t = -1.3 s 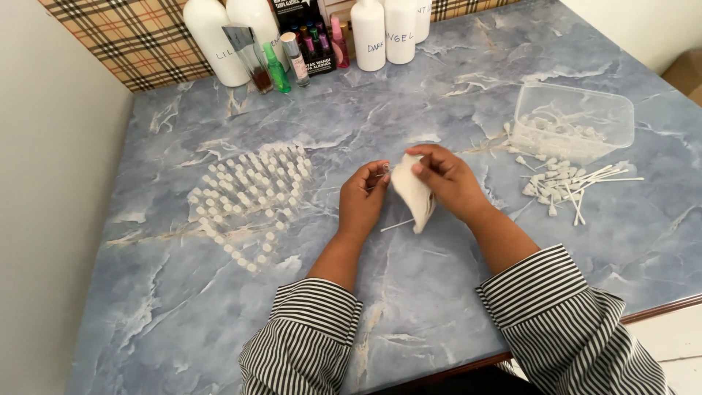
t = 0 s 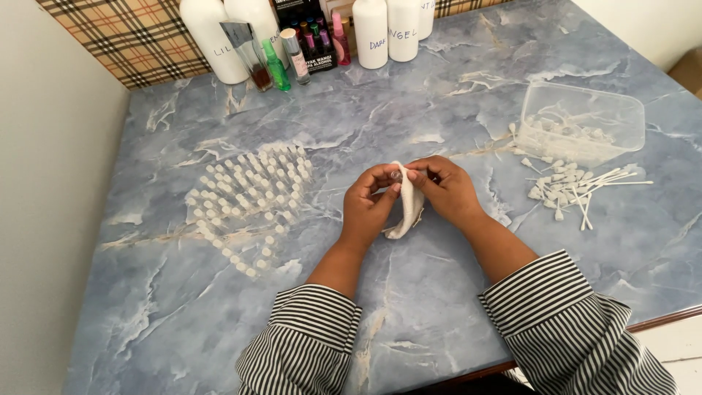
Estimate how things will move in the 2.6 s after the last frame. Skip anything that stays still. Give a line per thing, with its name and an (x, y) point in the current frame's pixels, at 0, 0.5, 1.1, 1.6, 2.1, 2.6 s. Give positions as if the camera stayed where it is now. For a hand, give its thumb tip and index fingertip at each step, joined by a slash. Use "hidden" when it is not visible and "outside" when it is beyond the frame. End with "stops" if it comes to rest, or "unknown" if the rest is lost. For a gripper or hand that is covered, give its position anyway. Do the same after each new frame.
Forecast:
right hand: (409, 171)/(408, 166) (405, 175)/(406, 167) (409, 171)/(408, 169) (410, 172)/(406, 172) (400, 184)/(398, 172) (401, 186)/(399, 176)

